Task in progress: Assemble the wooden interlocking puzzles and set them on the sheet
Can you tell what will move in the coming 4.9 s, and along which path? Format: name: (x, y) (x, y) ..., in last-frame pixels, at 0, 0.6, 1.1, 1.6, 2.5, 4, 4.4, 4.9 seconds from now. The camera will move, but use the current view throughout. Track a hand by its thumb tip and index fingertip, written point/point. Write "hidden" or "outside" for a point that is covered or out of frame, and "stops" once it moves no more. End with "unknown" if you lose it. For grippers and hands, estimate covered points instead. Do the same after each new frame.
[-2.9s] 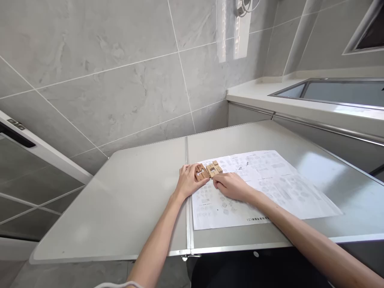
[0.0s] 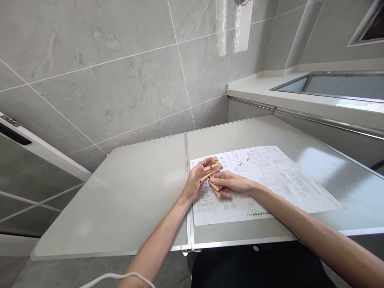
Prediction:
left hand: (203, 165)/(213, 159) (204, 166)/(213, 160) (196, 161)/(208, 157) (201, 164)/(207, 156) (199, 166)/(200, 153) (230, 191)/(212, 160) (230, 196)/(217, 166) (228, 194)/(216, 166)
right hand: (210, 180)/(218, 190) (210, 179)/(220, 192) (211, 180)/(212, 189) (211, 180)/(215, 189) (211, 180)/(217, 188) (217, 167)/(227, 171) stops

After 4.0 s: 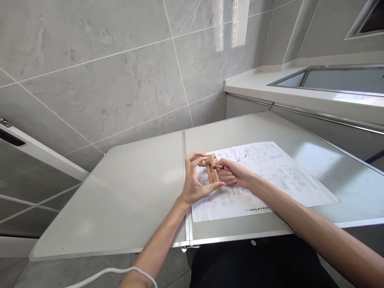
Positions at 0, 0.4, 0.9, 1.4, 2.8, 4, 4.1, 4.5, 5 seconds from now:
dark wooden interlocking puzzle: (212, 170) (214, 172) (214, 172) (214, 171) (213, 171) (218, 153) (222, 150) (252, 141) (257, 142)
left hand: (227, 188)/(209, 158) (227, 193)/(214, 163) (225, 191)/(213, 163) (226, 193)/(213, 163) (225, 187)/(215, 161) (219, 177)/(212, 158) (221, 179)/(214, 160) (221, 181)/(216, 166) (219, 181)/(215, 165)
right hand: (215, 165)/(225, 168) (215, 166)/(226, 169) (215, 166)/(226, 169) (215, 167)/(226, 169) (212, 167)/(225, 174) (221, 150)/(228, 161) (224, 148)/(230, 158) (250, 138)/(251, 147) (253, 136)/(256, 147)

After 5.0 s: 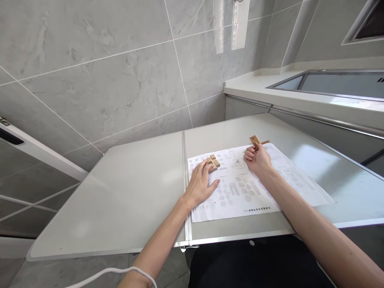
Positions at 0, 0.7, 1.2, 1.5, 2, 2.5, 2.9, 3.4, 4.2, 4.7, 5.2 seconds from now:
left hand: (218, 181)/(215, 166) (218, 180)/(213, 165) (217, 179)/(213, 162) (216, 180)/(213, 163) (217, 179)/(211, 162) (212, 171)/(203, 157) (211, 169)/(200, 157) (213, 170)/(202, 158) (221, 176)/(210, 159) stops
right hand: (253, 138)/(255, 148) (232, 147)/(238, 151) (217, 163)/(216, 161) (217, 164)/(217, 164) (219, 163)/(220, 164) (219, 170)/(227, 171) (219, 169)/(224, 169) (219, 162)/(217, 162) (218, 163)/(217, 165) stops

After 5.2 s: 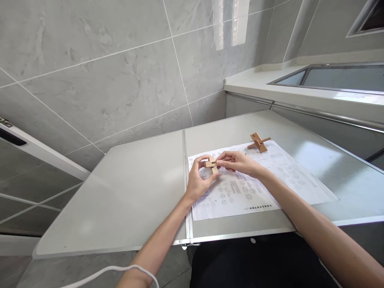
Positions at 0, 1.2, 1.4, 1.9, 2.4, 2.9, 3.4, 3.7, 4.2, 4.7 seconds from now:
light wooden interlocking puzzle: (212, 165) (209, 165) (209, 165) (213, 166) (205, 161) (209, 156) (211, 164) (210, 164) (211, 165) (198, 160)
left hand: (221, 175)/(209, 158) (210, 169)/(199, 157) (208, 170)/(198, 158) (208, 162)/(211, 173) (198, 157)/(200, 169) (201, 159)/(203, 164) (208, 162)/(208, 168) (207, 162)/(208, 168) (210, 162)/(209, 171) (193, 155)/(193, 168)
right hand: (218, 163)/(218, 165) (219, 163)/(217, 159) (219, 163)/(217, 159) (219, 164)/(216, 161) (214, 177)/(208, 160) (218, 162)/(216, 145) (213, 170)/(205, 155) (212, 172)/(206, 155) (210, 173)/(207, 155) (210, 177)/(202, 166)

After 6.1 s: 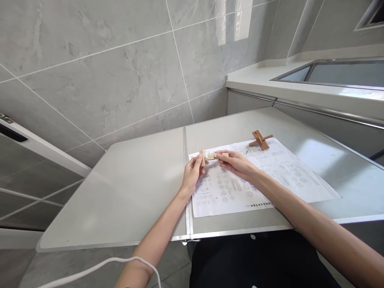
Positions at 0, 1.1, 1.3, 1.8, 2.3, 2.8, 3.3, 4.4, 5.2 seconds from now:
light wooden interlocking puzzle: (207, 158) (210, 159) (210, 160) (209, 162) (209, 166) (208, 166) (207, 168) (210, 162) (211, 161)
left hand: (203, 155)/(206, 161) (206, 156)/(209, 163) (206, 156)/(208, 159) (204, 156)/(204, 160) (204, 158)/(204, 162) (202, 158)/(202, 161) (202, 158)/(201, 161) (221, 168)/(211, 155) (217, 169)/(210, 153)
right hand: (217, 154)/(215, 156) (215, 156)/(213, 156) (214, 158)/(213, 154) (214, 158)/(213, 157) (212, 164)/(209, 160) (213, 164)/(208, 162) (213, 166)/(207, 163) (217, 155)/(214, 156) (216, 156)/(218, 167)

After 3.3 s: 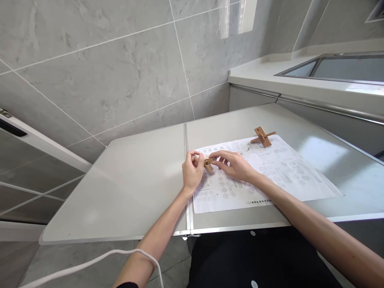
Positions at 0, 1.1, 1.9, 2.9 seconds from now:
light wooden interlocking puzzle: (208, 164) (211, 158) (212, 157) hidden
left hand: (203, 154)/(202, 157) (222, 164)/(212, 151) (218, 165)/(212, 149) (209, 160)/(205, 155)
right hand: (214, 162)/(208, 160) (218, 151)/(215, 152) (217, 152)/(219, 163) unknown

